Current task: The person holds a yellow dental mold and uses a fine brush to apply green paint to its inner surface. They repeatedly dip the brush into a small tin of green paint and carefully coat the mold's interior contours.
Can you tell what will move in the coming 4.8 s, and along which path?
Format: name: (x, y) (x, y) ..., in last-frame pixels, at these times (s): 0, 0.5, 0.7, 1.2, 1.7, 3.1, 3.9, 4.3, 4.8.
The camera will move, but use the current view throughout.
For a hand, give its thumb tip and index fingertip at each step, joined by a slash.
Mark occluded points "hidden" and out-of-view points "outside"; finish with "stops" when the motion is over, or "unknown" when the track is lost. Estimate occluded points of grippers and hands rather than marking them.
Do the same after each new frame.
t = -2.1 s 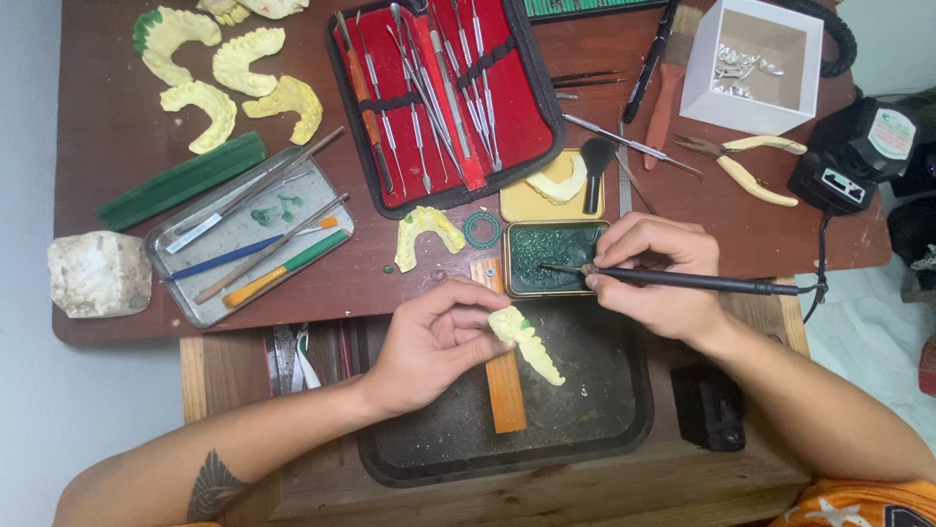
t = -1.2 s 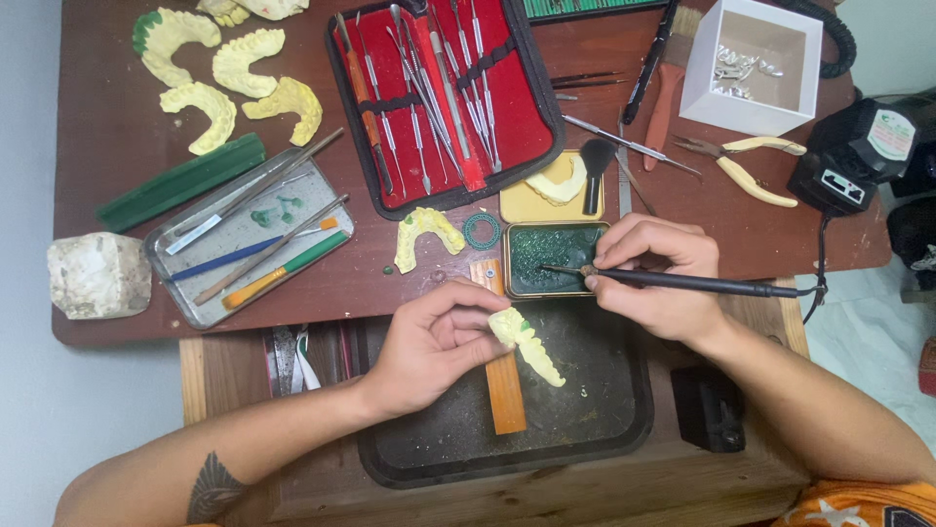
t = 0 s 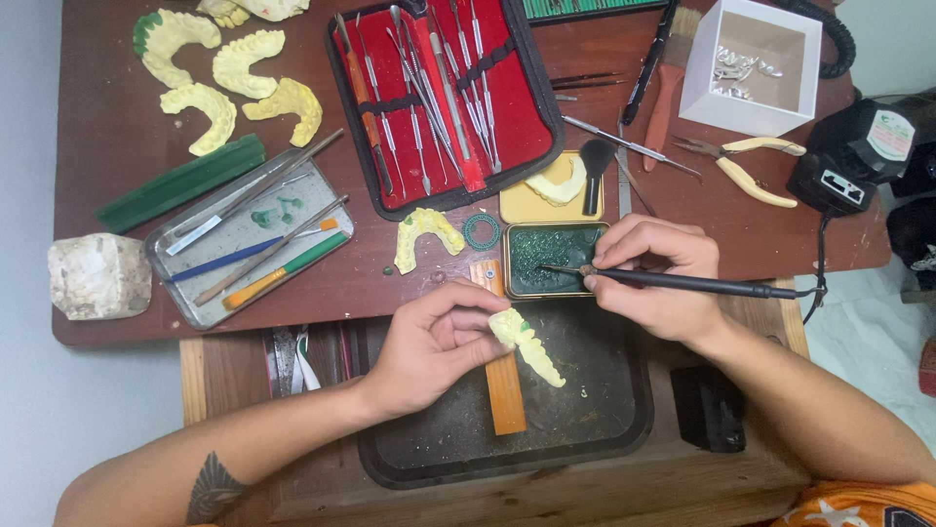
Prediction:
black corded wax pen: (673, 281) (673, 281) (689, 284) (689, 362) stops
right hand: (586, 272)/(598, 267) (585, 275)/(598, 269) (597, 273)/(611, 269) (580, 346)/(599, 341) (578, 350)/(595, 345) stops

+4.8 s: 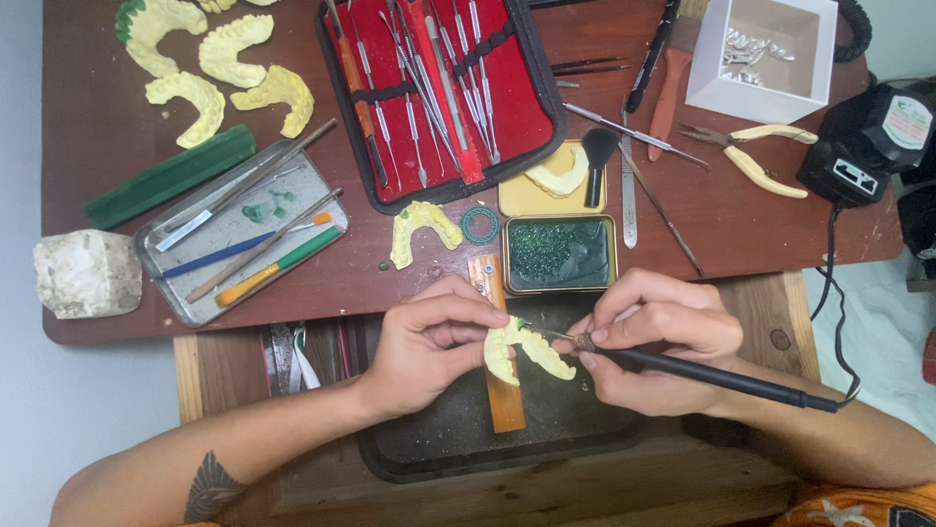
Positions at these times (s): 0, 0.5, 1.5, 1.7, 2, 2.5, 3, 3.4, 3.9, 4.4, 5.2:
black corded wax pen: (690, 369) (692, 369) (691, 369) (690, 367) (691, 368) (693, 368) (689, 343) (685, 337) (685, 330) (688, 328) (679, 282)
left hand: (505, 349)/(504, 313) (504, 348)/(507, 313) (506, 348)/(505, 313) (504, 350)/(504, 314) (503, 350)/(505, 314) (503, 348)/(505, 313) (501, 335)/(507, 290) (498, 335)/(507, 288) (497, 336)/(508, 289) (494, 332)/(509, 281) (492, 340)/(502, 277)
right hand: (578, 350)/(595, 349) (580, 350)/(596, 350) (577, 350)/(593, 349) (578, 347)/(594, 347) (578, 349)/(594, 348) (581, 347)/(597, 346) (589, 341)/(607, 329) (579, 338)/(599, 326) (584, 340)/(604, 327) (588, 336)/(608, 326) (584, 266)/(602, 268)

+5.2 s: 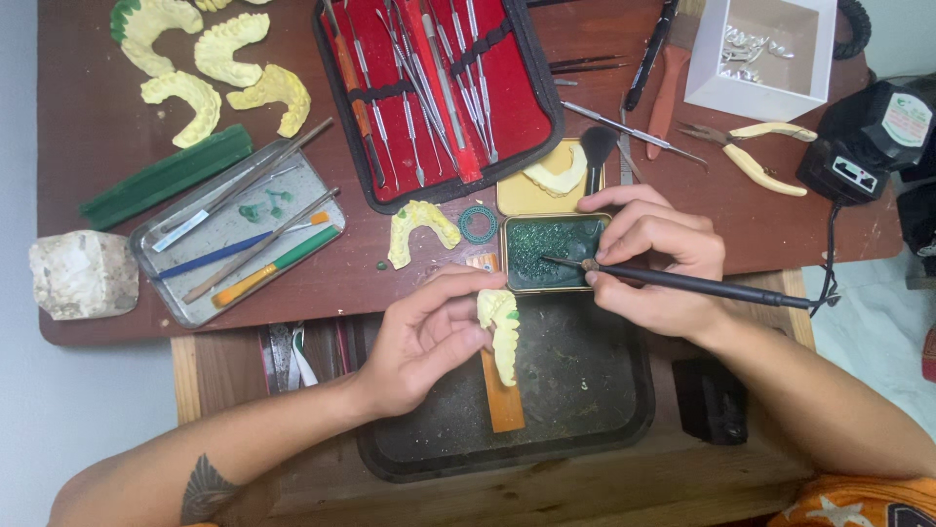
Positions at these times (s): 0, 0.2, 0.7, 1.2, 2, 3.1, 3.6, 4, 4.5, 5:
yellow dental mold with green wax: (503, 328) (502, 325) (508, 315) (511, 312) (510, 309) (505, 316) (514, 332) stops
black corded wax pen: (677, 281) (676, 281) (676, 280) (675, 279) (675, 281) (675, 279) (675, 281) (677, 282) (683, 283) (689, 360)
left hand: (489, 339)/(500, 277) (502, 398)/(498, 276) (509, 392)/(490, 257) (505, 381)/(491, 261) (501, 378)/(488, 256) (489, 319)/(498, 262) (493, 328)/(499, 282) (495, 332)/(499, 291) (494, 338)/(499, 307) (499, 341)/(500, 318)
right hand: (582, 265)/(600, 267) (580, 266)/(599, 264) (582, 265)/(599, 266) (581, 263)/(597, 264) (578, 264)/(597, 265) (579, 264)/(598, 266) (578, 264)/(596, 266) (581, 264)/(597, 265) (585, 265)/(606, 266) (580, 344)/(599, 336)

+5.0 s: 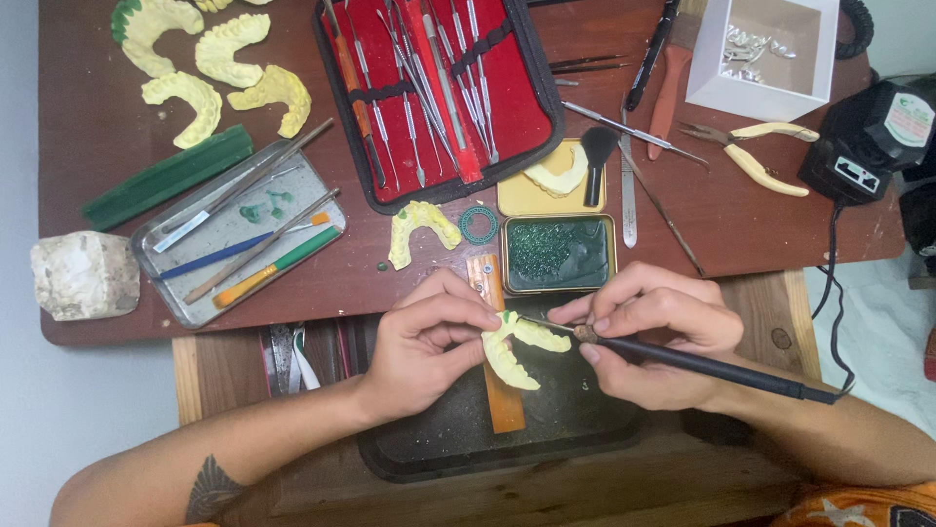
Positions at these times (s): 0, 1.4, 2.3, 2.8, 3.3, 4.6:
right hand: (580, 345)/(599, 338) (563, 344)/(576, 340) (560, 341)/(573, 340) (565, 343)/(581, 339) stops

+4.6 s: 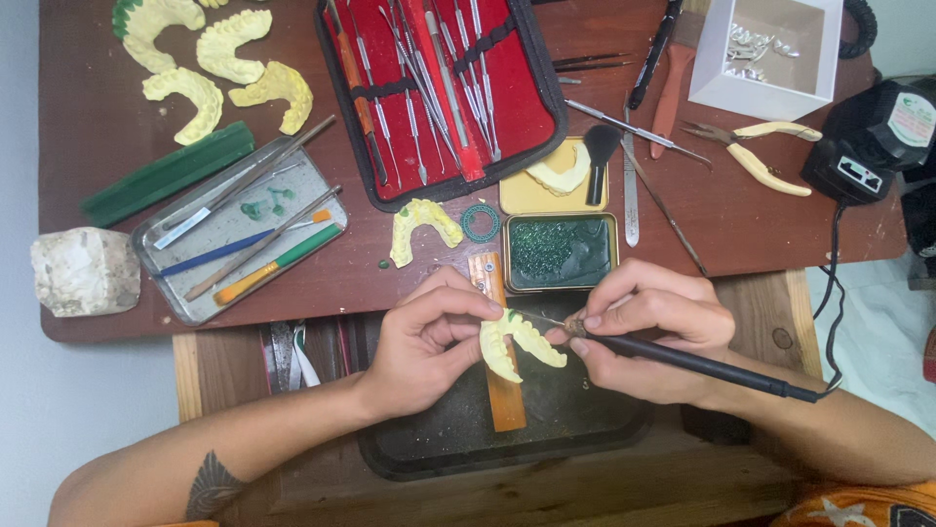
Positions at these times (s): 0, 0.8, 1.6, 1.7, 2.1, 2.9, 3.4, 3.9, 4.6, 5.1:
black corded wax pen: (677, 357) (678, 358) (678, 358) (678, 358) (678, 356) (678, 354) (678, 353) (680, 353) (688, 320) (682, 323)
left hand: (498, 335)/(501, 307) (496, 336)/(499, 306) (495, 338)/(501, 307) (495, 337)/(500, 307) (496, 337)/(499, 307) (497, 338)/(500, 308) (496, 337)/(499, 309) (496, 337)/(499, 307) (493, 332)/(502, 285) (495, 333)/(500, 282)
right hand: (567, 337)/(585, 336) (570, 340)/(585, 336) (570, 336)/(585, 335) (571, 337)/(586, 336) (572, 335)/(587, 334) (570, 335)/(589, 333) (573, 332)/(593, 330) (576, 330)/(594, 329) (586, 327)/(607, 312) (577, 333)/(598, 318)

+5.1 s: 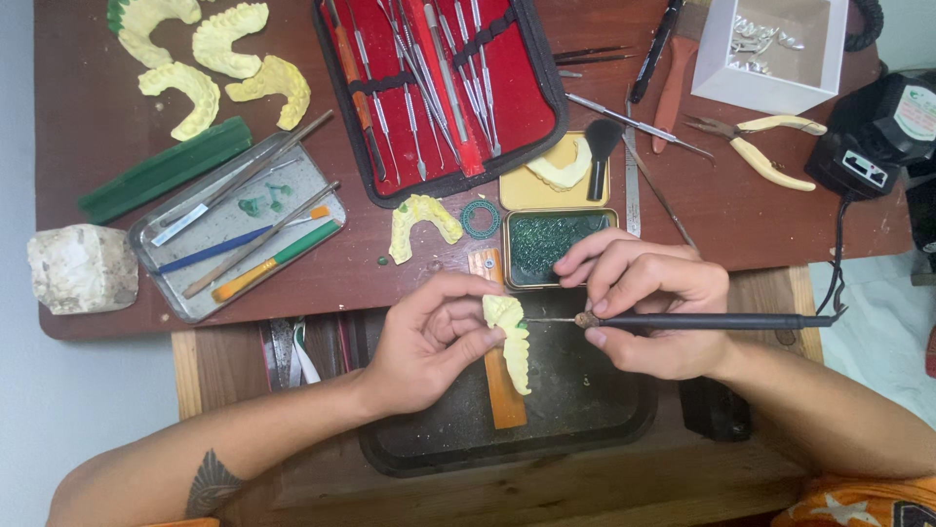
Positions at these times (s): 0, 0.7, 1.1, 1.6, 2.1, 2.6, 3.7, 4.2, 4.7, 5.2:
yellow dental mold with green wax: (513, 335) (513, 336) (513, 336) (513, 335) (514, 335) (512, 334) (512, 336) (512, 335) (509, 329) (499, 315)
black corded wax pen: (683, 321) (683, 322) (682, 323) (683, 323) (686, 323) (690, 322) (689, 321) (692, 321) (698, 321) (706, 302)
right hand: (577, 331)/(598, 316) (577, 329)/(596, 321) (578, 329)/(597, 321) (580, 327)/(599, 322) (580, 329)/(599, 321) (585, 328)/(601, 320) (582, 328)/(601, 319) (583, 326)/(603, 318) (594, 329)/(614, 315) (610, 309)/(630, 294)

